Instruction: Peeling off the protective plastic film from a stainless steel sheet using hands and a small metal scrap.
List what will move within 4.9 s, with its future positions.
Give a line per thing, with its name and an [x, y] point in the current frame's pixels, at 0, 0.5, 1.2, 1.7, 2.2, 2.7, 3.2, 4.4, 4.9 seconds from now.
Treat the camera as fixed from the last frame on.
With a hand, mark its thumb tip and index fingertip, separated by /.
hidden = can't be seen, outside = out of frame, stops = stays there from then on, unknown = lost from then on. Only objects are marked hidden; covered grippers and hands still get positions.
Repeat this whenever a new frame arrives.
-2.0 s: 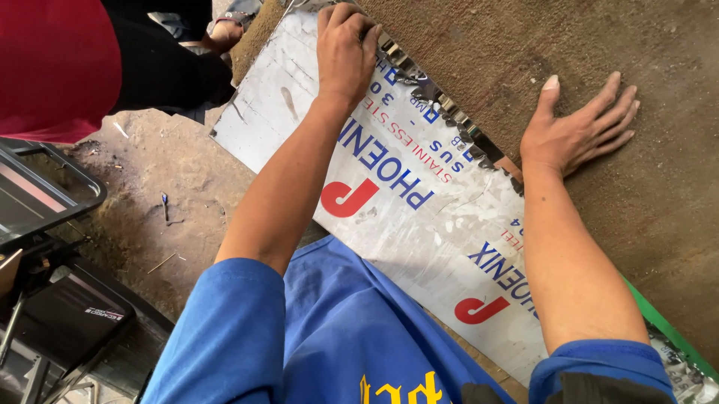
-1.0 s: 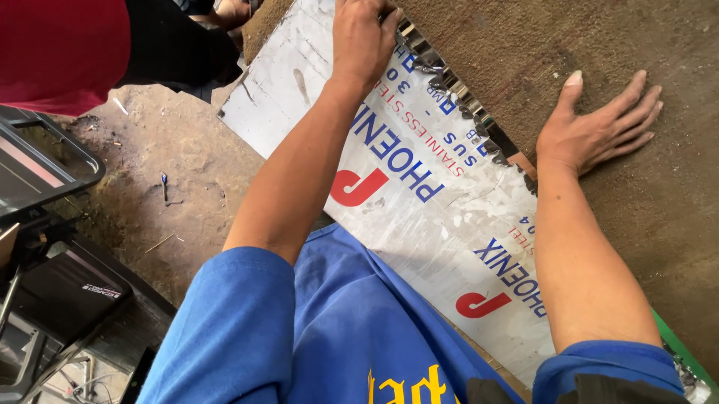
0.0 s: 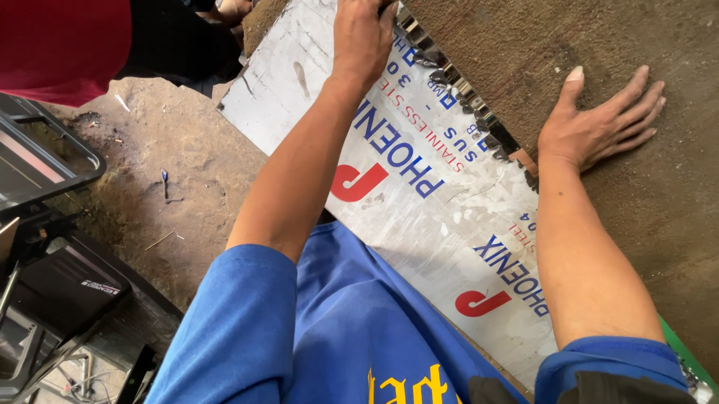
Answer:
left hand: [393, 3]/[392, 1] [382, 18]/[398, 11] [368, 15]/outside [395, 8]/[391, 14] [389, 1]/[390, 7] [402, 12]/[416, 10] [389, 9]/[395, 23] unknown

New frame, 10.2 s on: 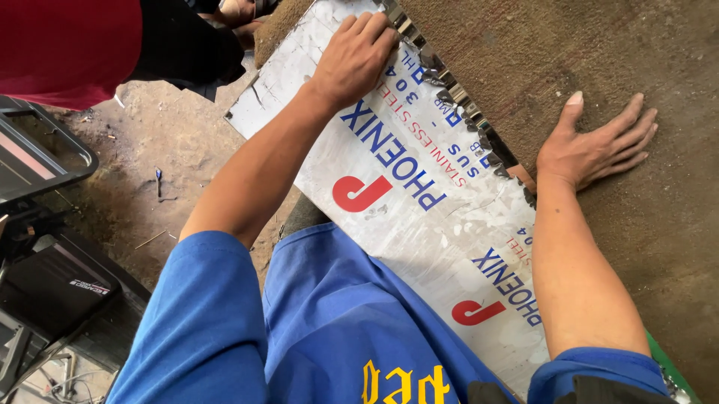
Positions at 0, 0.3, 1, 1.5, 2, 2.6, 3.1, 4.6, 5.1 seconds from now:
small thin metal scrap: hidden hidden outside outside [329, 4] [308, 16] [310, 21] [302, 25] hidden
left hand: [397, 44]/[388, 41] [415, 83]/[418, 43] [344, 2]/outside [325, 3]/outside [321, 4]/[317, 5] [307, 44]/[294, 30] [306, 42]/[301, 22] [298, 34]/[304, 25] [276, 36]/[278, 37]
right hand: [582, 95]/[640, 96] [583, 93]/[640, 95] [497, 59]/[533, 42] outside outside [311, 28]/outside [295, 18]/[315, 9] [494, 197]/[526, 202] [429, 202]/[490, 224]

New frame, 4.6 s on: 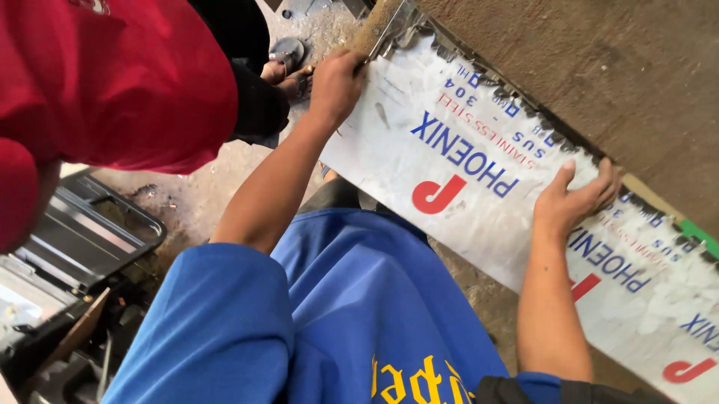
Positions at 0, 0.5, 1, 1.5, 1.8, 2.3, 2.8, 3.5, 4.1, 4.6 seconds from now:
small thin metal scrap: [368, 57] hidden hidden hidden hidden [313, 146] [312, 148] [313, 147] hidden hidden
left hand: [366, 65]/[369, 57] [345, 72]/[346, 73] [351, 57]/[348, 57] [348, 61]/[352, 56] [316, 106]/[319, 103] [312, 146]/[316, 142] [312, 144]/[315, 145] [314, 149]/[313, 143] [318, 150]/[313, 150] [300, 158]/[310, 154]
right hand: [570, 164]/[605, 161] [504, 184]/[569, 193] [501, 184]/[566, 196] [506, 182]/[576, 197] [508, 180]/[577, 195] [513, 180]/[578, 195] [512, 179]/[577, 195] [514, 176]/[583, 191] [517, 177]/[584, 190] [444, 168]/[458, 156]

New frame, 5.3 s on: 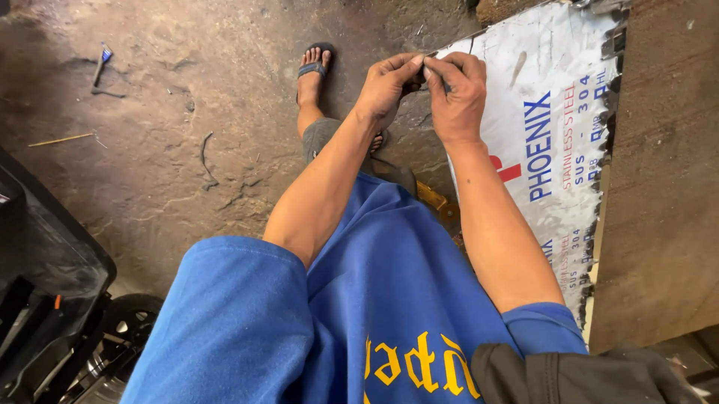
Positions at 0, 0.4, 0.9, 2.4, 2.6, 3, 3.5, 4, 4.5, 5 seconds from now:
left hand: [421, 59]/[429, 60] [419, 58]/[428, 57] [419, 58]/[428, 57] [418, 59]/[429, 59] [423, 63]/[430, 56] [432, 76]/[433, 48] [435, 65]/[437, 57] [419, 53]/[425, 43] [396, 53]/[389, 41] [405, 51]/[411, 40]
right hand: [430, 67]/[428, 58] [429, 66]/[427, 54] [430, 66]/[431, 54] [451, 66]/[450, 67] [437, 60]/[445, 66] [434, 73]/[457, 52] [441, 63]/[451, 63] [443, 65]/[440, 40] [432, 61]/[432, 41] [429, 59]/[432, 52]

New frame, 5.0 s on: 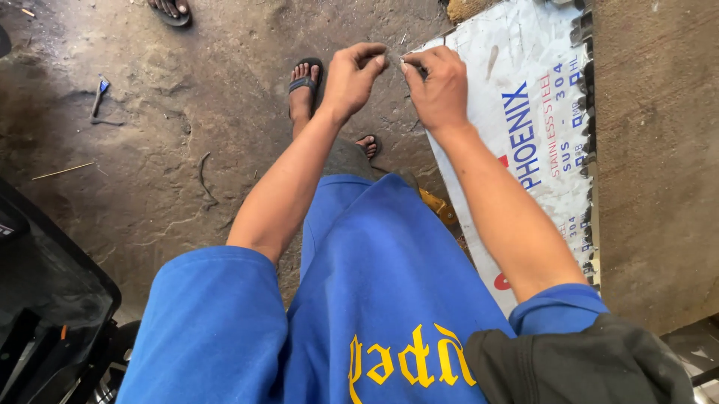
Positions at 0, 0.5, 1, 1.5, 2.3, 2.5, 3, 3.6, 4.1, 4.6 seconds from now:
left hand: [382, 61]/[387, 50] [388, 68]/[405, 60] [402, 62]/[397, 66] [414, 58]/[404, 60] [388, 46]/[381, 52] [374, 36]/[370, 43] [413, 4]/[409, 5] outside outside [393, 23]/[389, 28]
right hand: [405, 66]/[406, 59] [404, 67]/[407, 65] [504, 126]/[518, 116] [460, 220]/[496, 206] [400, 74]/[395, 78] [404, 63]/[397, 68] [398, 51]/[392, 58] [479, 12]/[478, 27] [474, 20]/[478, 23] [476, 23]/[472, 29]

